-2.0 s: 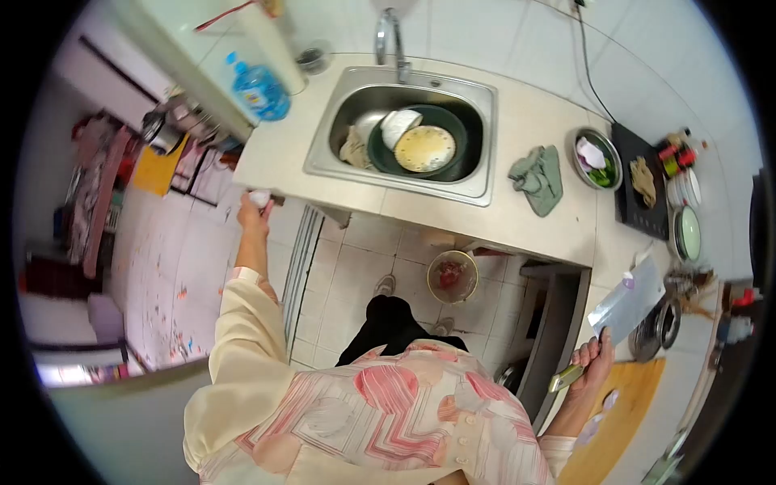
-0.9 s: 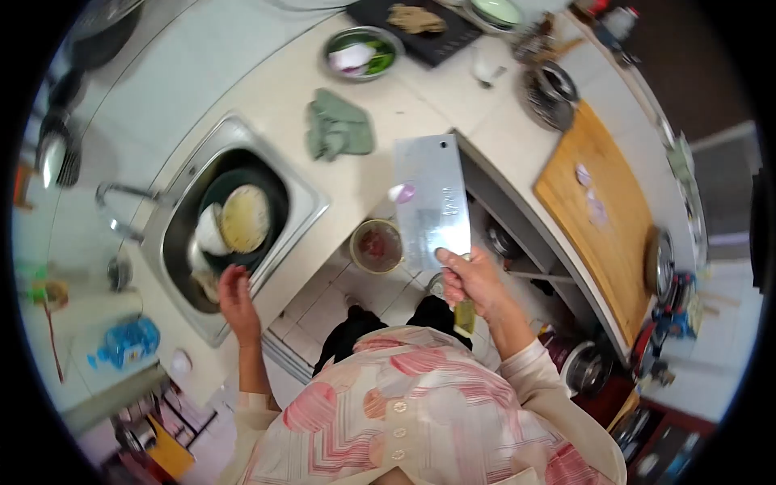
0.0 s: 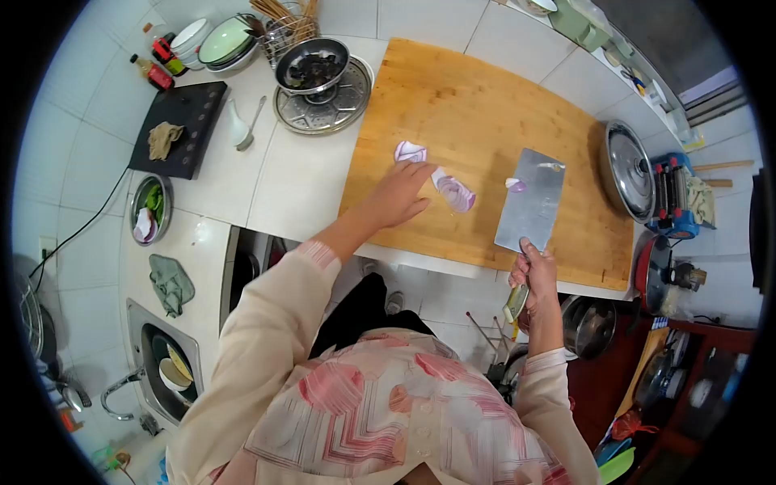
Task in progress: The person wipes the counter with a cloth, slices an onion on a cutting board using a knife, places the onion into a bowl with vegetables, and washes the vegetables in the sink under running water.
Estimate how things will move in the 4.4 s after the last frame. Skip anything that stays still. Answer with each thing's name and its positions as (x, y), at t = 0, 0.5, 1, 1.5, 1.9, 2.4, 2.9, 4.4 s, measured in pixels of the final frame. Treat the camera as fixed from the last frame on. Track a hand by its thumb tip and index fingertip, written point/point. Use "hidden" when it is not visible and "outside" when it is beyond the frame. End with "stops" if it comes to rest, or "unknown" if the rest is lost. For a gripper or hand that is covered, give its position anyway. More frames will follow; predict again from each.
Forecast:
cleaver with green handle: (530, 212) (518, 181) (484, 151) (479, 162) (474, 161) stops
steel bowl of green peppers and onion: (150, 210) (150, 210) (150, 210) (150, 210) (150, 210) (150, 210) (150, 210) (300, 219)
large striped red onion chunk: (457, 194) (464, 198) (472, 199) (471, 203) (271, 183) (146, 181) (148, 192) (328, 214)
red onion wedge: (410, 153) (410, 153) (410, 153) (410, 153) (410, 153) (403, 158) (355, 158) (297, 187)
tiny purple onion scrap: (515, 184) (501, 161) (466, 141) (463, 149) (465, 153) hidden hidden (457, 147)
left hand: (425, 200)/(432, 165) (448, 207)/(461, 185) (462, 209)/(456, 189) (475, 217)/(468, 210) (273, 182)/(281, 186) (152, 180)/(149, 188) (151, 232)/(149, 239) (293, 267)/(288, 255)
right hand: (525, 241)/(526, 252) (516, 198)/(517, 206) (491, 170)/(496, 177) (486, 190)/(490, 183) (479, 187)/(490, 181) (400, 163)/(402, 151) (348, 157)/(349, 155) (518, 193)/(520, 190)

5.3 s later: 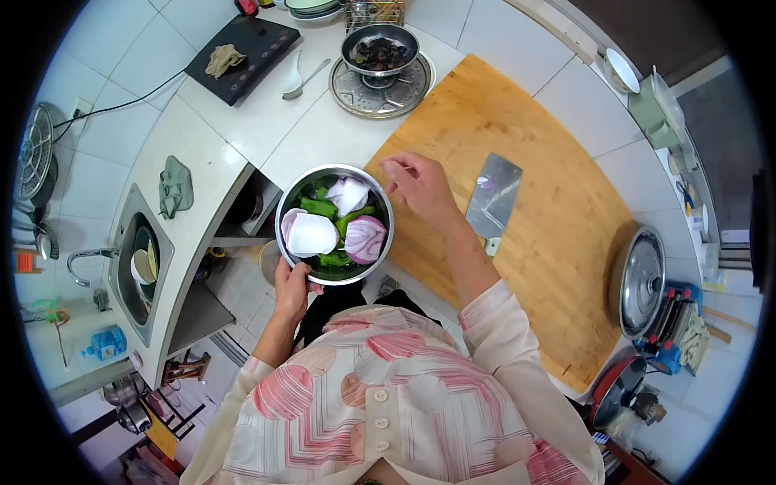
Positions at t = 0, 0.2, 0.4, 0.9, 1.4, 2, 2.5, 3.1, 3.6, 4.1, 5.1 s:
steel bowl of green peppers and onion: (335, 224) (337, 220) (336, 219) (321, 220) (295, 242) (255, 276) (248, 275) (258, 273) (255, 276) (259, 270) (132, 322)
large striped red onion chunk: (365, 239) (366, 233) (364, 231) (349, 231) (319, 247) (272, 282) (264, 283) (274, 278) (274, 277) (275, 278) (128, 322)
red onion wedge: (348, 194) (351, 190) (350, 190) (333, 191) (304, 209) (261, 245) (252, 244) (265, 240) (257, 244) (267, 238) (128, 304)
small white onion slice: (390, 186) (342, 204) (341, 206) (326, 207) (301, 225) (258, 259) (247, 262) (264, 256) (256, 262) (264, 253) (127, 311)
tiny purple onion scrap: (484, 183) (484, 183) (484, 183) (485, 185) (495, 187) (510, 199) (505, 207) (504, 206) (504, 204) (268, 229) hidden
left hand: (306, 266)/(306, 251) (309, 262)/(309, 246) (307, 258)/(307, 243) (298, 262)/(298, 246) (285, 286)/(282, 271) (249, 316)/(250, 309) (239, 315)/(238, 306) (257, 316)/(255, 305) (254, 320)/(252, 310) (253, 309)/(252, 299) (140, 345)/(142, 340)
right hand: (388, 166)/(384, 166) (470, 180)/(471, 174) (493, 187)/(493, 173) (487, 188)/(489, 182) (496, 190)/(501, 188) (506, 200)/(509, 206) (511, 200)/(509, 199) (492, 207)/(497, 210) (505, 197)/(506, 204) (256, 236)/(259, 233) (111, 276)/(115, 272)

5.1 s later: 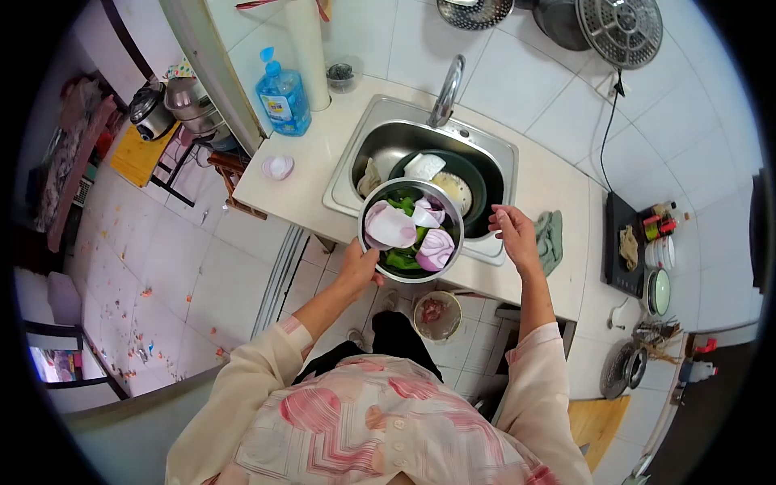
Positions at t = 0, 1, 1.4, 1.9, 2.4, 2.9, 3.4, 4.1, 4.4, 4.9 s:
steel bowl of green peppers and onion: (411, 230) (405, 158) (418, 166) (448, 176) (418, 152) (403, 158) (443, 161) (453, 171) (451, 167) (430, 151)
large striped red onion chunk: (435, 250) (426, 176) (434, 185) (460, 197) (436, 169) (411, 179) (430, 178) (428, 172) (428, 162) (406, 149)
red onion wedge: (428, 212) (423, 146) (436, 156) (467, 169) (435, 141) (427, 152) (465, 174) (459, 195) (453, 188) (434, 172)
small white onion slice: (424, 218) (419, 151) (432, 160) (462, 173) (430, 143) (414, 152) (456, 165) (458, 178) (454, 173) (432, 156)
left hand: (377, 251)/(380, 246) (373, 171)/(372, 171) (384, 173)/(386, 172) (414, 178)/(416, 179) (388, 161)/(386, 164) (363, 158)/(363, 161) (406, 136)/(412, 144) (425, 142)/(431, 155) (421, 133)/(432, 148) (393, 127)/(403, 136)
right hand: (498, 213)/(492, 207) (435, 110)/(439, 115) (470, 138)/(466, 140) (467, 206)/(472, 201) (439, 183)/(452, 167) (446, 162)/(443, 160) (460, 196)/(468, 181) (480, 197)/(484, 188) (472, 195)/(480, 184) (450, 176)/(457, 164)

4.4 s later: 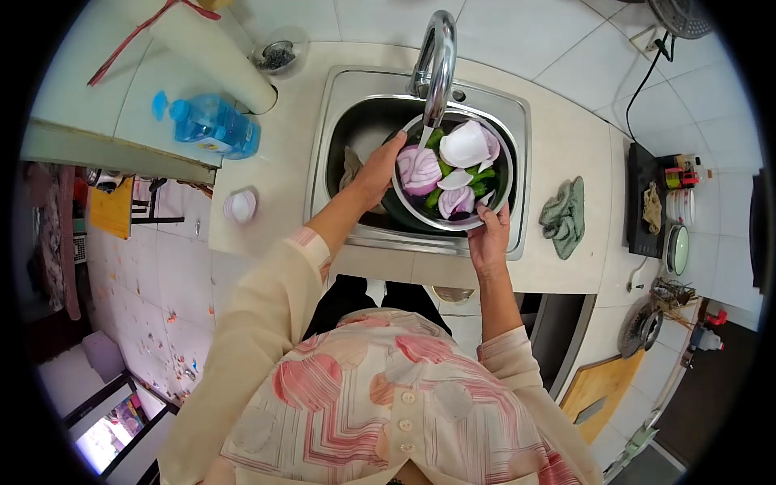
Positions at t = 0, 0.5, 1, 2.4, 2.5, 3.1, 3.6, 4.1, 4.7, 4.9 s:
steel bowl of green peppers and onion: (450, 171) (419, 154) (406, 162) (428, 148) (419, 156) (350, 182) (332, 192) (399, 185) (403, 168) (397, 174)
large striped red onion chunk: (418, 170) (385, 159) (376, 171) (400, 154) (393, 165) (336, 210) (321, 219) (379, 206) (376, 182) (373, 189)
red onion wedge: (456, 201) (428, 183) (419, 190) (442, 180) (435, 187) (383, 194) (366, 199) (428, 206) (421, 197) (417, 203)
small white onion slice: (455, 179) (422, 161) (411, 173) (442, 158) (433, 166) (365, 185) (345, 193) (415, 189) (414, 178) (408, 182)
left hand: (402, 133)/(420, 143) (360, 133)/(377, 135) (351, 158)/(359, 151) (368, 120)/(387, 123) (361, 134)/(377, 135) (311, 199)/(319, 197) (293, 210)/(303, 204) (356, 181)/(365, 188) (361, 147)/(365, 159) (351, 156)/(356, 167)
right hand: (482, 207)/(491, 186) (450, 185)/(457, 163) (443, 192)/(446, 170) (458, 184)/(468, 160) (452, 190)/(461, 162) (409, 143)/(401, 141) (412, 142)/(407, 144) (441, 186)/(434, 181) (442, 181)/(437, 175) (437, 186)/(432, 179)

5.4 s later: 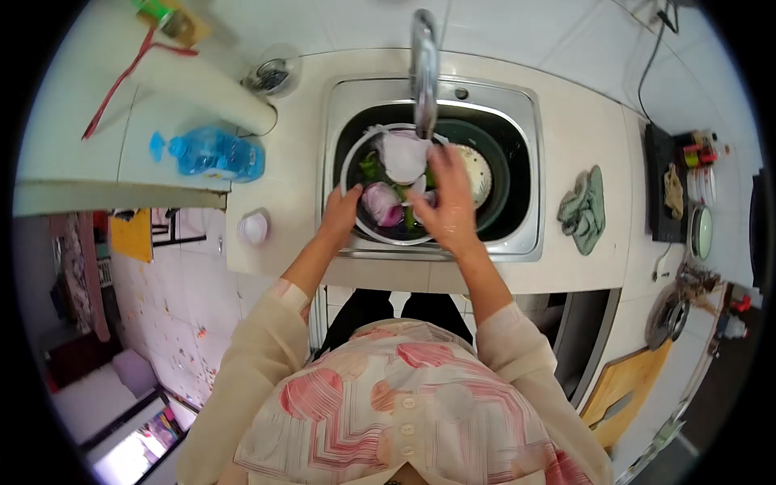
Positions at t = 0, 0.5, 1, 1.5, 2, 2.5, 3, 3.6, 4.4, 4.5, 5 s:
steel bowl of green peppers and onion: (398, 186) (386, 182) (389, 164) (393, 167) (385, 165) (386, 181) (403, 178) (426, 189) (409, 159) (394, 166) (404, 210)
large striped red onion chunk: (382, 204) (364, 198) (363, 181) (368, 177) (356, 181) (373, 204) (388, 200) (409, 207) (392, 178) (377, 185) (385, 227)
red onion wedge: hidden hidden hidden hidden hidden (416, 198) (434, 199) (455, 212) (433, 180) (415, 181) (421, 223)
left hand: (359, 186)/(364, 183) (346, 176)/(347, 170) (355, 148)/(346, 134) (370, 144)/(341, 124) (326, 162)/(326, 156) (350, 205)/(349, 202) (364, 198)/(365, 193) (388, 202)/(391, 195) (371, 157)/(376, 159) (354, 165)/(362, 167) (364, 202)/(373, 202)
right hand: (414, 193)/(435, 151) (376, 192)/(393, 157) (375, 175)/(398, 139) (384, 168)/(405, 134) (376, 177)/(395, 131) (470, 199)/(476, 193) (467, 198)/(470, 197) (452, 177)/(457, 155) (416, 171)/(417, 147) (404, 182)/(403, 154) (409, 216)/(410, 190)

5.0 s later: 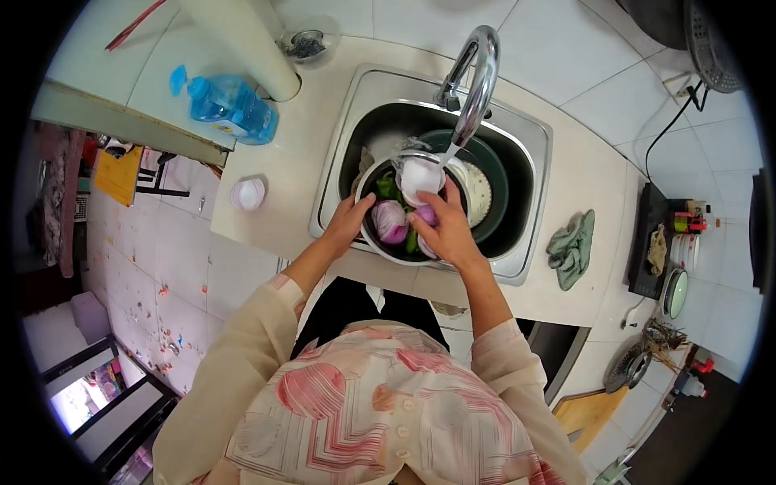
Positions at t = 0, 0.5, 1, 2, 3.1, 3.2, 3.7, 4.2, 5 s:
steel bowl of green peppers and onion: (411, 209) (429, 191) (416, 192) (401, 197) (405, 195) (417, 192) (436, 195) (435, 201) (428, 199)
large striped red onion chunk: (389, 222) (404, 201) (394, 207) (378, 213) (380, 211) (394, 208) (412, 203) (412, 212) (404, 206)
red onion wedge: (426, 226) (446, 220) (438, 223) (423, 225) (426, 226) (440, 222) hidden hidden hidden
left hand: (373, 193)/(380, 195) (389, 177)/(392, 174) (374, 183)/(380, 181) (358, 189)/(365, 189) (361, 186)/(369, 188) (373, 183)/(381, 182) (400, 181)/(402, 177) (399, 193)/(403, 193) (395, 188)/(393, 179)
right hand: (416, 216)/(423, 191) (503, 156)/(496, 151) (456, 112)/(456, 98) (453, 104)/(456, 100) (481, 114)/(485, 105) (462, 160)/(471, 140) (415, 209)/(434, 169) (424, 209)/(435, 179) (402, 215)/(432, 177)

